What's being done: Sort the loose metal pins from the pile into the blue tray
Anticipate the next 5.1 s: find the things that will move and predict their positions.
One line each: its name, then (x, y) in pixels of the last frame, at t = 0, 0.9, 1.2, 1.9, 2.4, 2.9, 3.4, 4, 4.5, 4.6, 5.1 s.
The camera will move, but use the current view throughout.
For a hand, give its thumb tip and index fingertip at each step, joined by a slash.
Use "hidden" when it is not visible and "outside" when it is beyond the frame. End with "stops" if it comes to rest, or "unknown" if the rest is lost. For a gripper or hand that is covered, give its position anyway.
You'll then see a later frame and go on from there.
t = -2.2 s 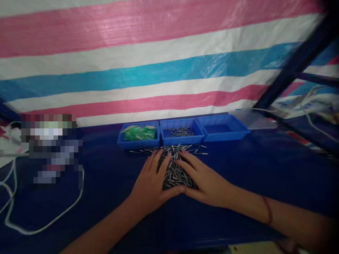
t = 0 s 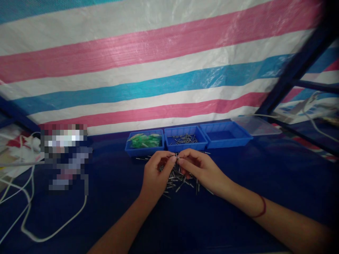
metal pin: (177, 157) (213, 122) hidden hidden hidden hidden hidden hidden hidden hidden hidden
left hand: (174, 159)/(175, 158) (154, 153)/(153, 156) (140, 161)/(144, 159) (168, 160)/(169, 163) (179, 167)/(183, 168) (180, 169)/(181, 166) (176, 166)/(174, 164) (170, 170)/(175, 168) (174, 170)/(176, 169) (174, 166)/(176, 166) (176, 165)/(181, 166)
right hand: (177, 161)/(177, 162) (216, 124)/(214, 124) (203, 138)/(204, 138) (182, 168)/(178, 163) (182, 166)/(179, 167) (184, 165)/(181, 165) (181, 166)/(177, 167) (212, 135)/(209, 125) (186, 163)/(180, 162) (183, 165)/(178, 164) (180, 164)/(176, 161)

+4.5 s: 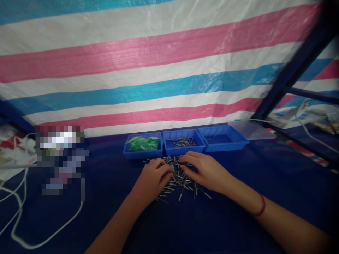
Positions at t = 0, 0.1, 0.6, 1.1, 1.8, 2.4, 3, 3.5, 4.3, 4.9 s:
metal pin: hidden (176, 166) (174, 166) (176, 166) (174, 163) (219, 129) hidden hidden hidden hidden
metal pin: hidden hidden hidden hidden hidden hidden hidden (182, 166) (182, 163) (209, 135)
left hand: (172, 174)/(174, 173) (172, 170)/(174, 170) (174, 169)/(179, 170) (176, 170)/(179, 168) (170, 165)/(170, 163) (175, 175)/(182, 173) (181, 168)/(183, 170) (180, 166)/(180, 165) (179, 164)/(180, 162) (180, 168)/(180, 157)
right hand: (184, 167)/(178, 166) (181, 168)/(176, 168) (178, 168)/(174, 165) (180, 167)/(178, 167) (178, 166)/(177, 167) (221, 131)/(220, 129) (187, 170)/(186, 174) (187, 173)/(187, 177) (185, 168)/(185, 170) (213, 138)/(211, 141)

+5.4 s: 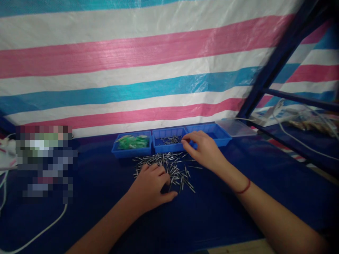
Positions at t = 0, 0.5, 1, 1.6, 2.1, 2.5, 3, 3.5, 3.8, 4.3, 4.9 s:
metal pin: hidden hidden (163, 159) (163, 158) (161, 158) (196, 130) hidden hidden hidden hidden hidden
metal pin: hidden hidden hidden hidden hidden hidden hidden (163, 158) (165, 160) (164, 156) (182, 132)
left hand: (175, 194)/(168, 186) (163, 165)/(163, 170) (163, 161)/(167, 164) (161, 162)/(162, 163) (157, 159)/(158, 157) (162, 168)/(165, 167) (160, 169)/(160, 171) (163, 161)/(163, 163) (166, 166)/(165, 161) (160, 161)/(161, 160) (159, 167)/(162, 160)
right hand: (184, 141)/(182, 143) (172, 159)/(167, 159) (165, 161)/(164, 162) (169, 158)/(166, 160) (166, 160)/(162, 162) (199, 130)/(198, 132) (171, 158)/(171, 162) (166, 160)/(163, 158) (168, 158)/(164, 158) (170, 157)/(168, 157) (187, 137)/(186, 139)

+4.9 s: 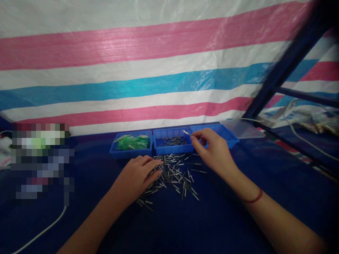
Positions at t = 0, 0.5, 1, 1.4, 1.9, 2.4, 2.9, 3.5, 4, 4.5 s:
metal pin: hidden hidden hidden hidden (165, 165) (163, 168) (164, 168) (161, 165) (196, 134) hidden
left hand: (161, 172)/(164, 164) (139, 209)/(144, 184) (155, 186)/(156, 176) (161, 179)/(160, 168) (163, 171)/(166, 166) (161, 170)/(165, 173) (165, 172)/(169, 175) (160, 168)/(161, 168) (149, 167)/(152, 168) (153, 170)/(153, 169)
right hand: (193, 139)/(192, 141) (176, 175)/(178, 163) (172, 172)/(173, 171) (173, 162)/(168, 161) (169, 168)/(164, 165) (166, 170)/(165, 166) (167, 168)/(169, 170) (168, 168)/(167, 169) (200, 135)/(201, 135) (174, 160)/(172, 161)

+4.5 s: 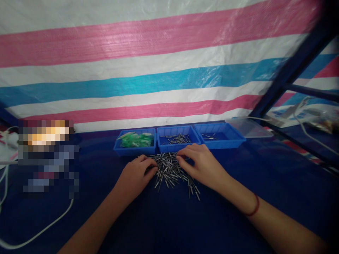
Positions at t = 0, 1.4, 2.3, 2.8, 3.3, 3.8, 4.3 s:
metal pin: hidden (167, 167) (169, 162) (183, 139) hidden hidden hidden
left hand: (157, 168)/(158, 167) (167, 169)/(170, 169) (166, 167)/(167, 168) (161, 164)/(162, 158) (139, 163)/(143, 159) (144, 161)/(144, 164) (167, 168)/(169, 170)
right hand: (179, 158)/(177, 159) (171, 168)/(168, 168) (176, 162)/(172, 164) (190, 144)/(187, 145) (197, 137)/(197, 133) (180, 159)/(175, 156) (172, 166)/(170, 166)

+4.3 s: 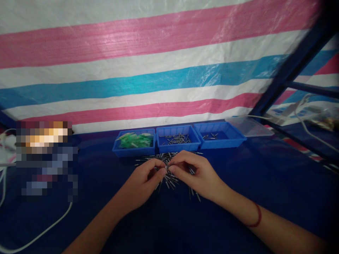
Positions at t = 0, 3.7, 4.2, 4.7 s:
left hand: (167, 170)/(169, 172) (146, 170)/(148, 167) (152, 168)/(155, 169) (163, 168)/(166, 166)
right hand: (171, 168)/(169, 168) (181, 215)/(176, 206) (166, 175)/(163, 175) (165, 176)/(163, 181)

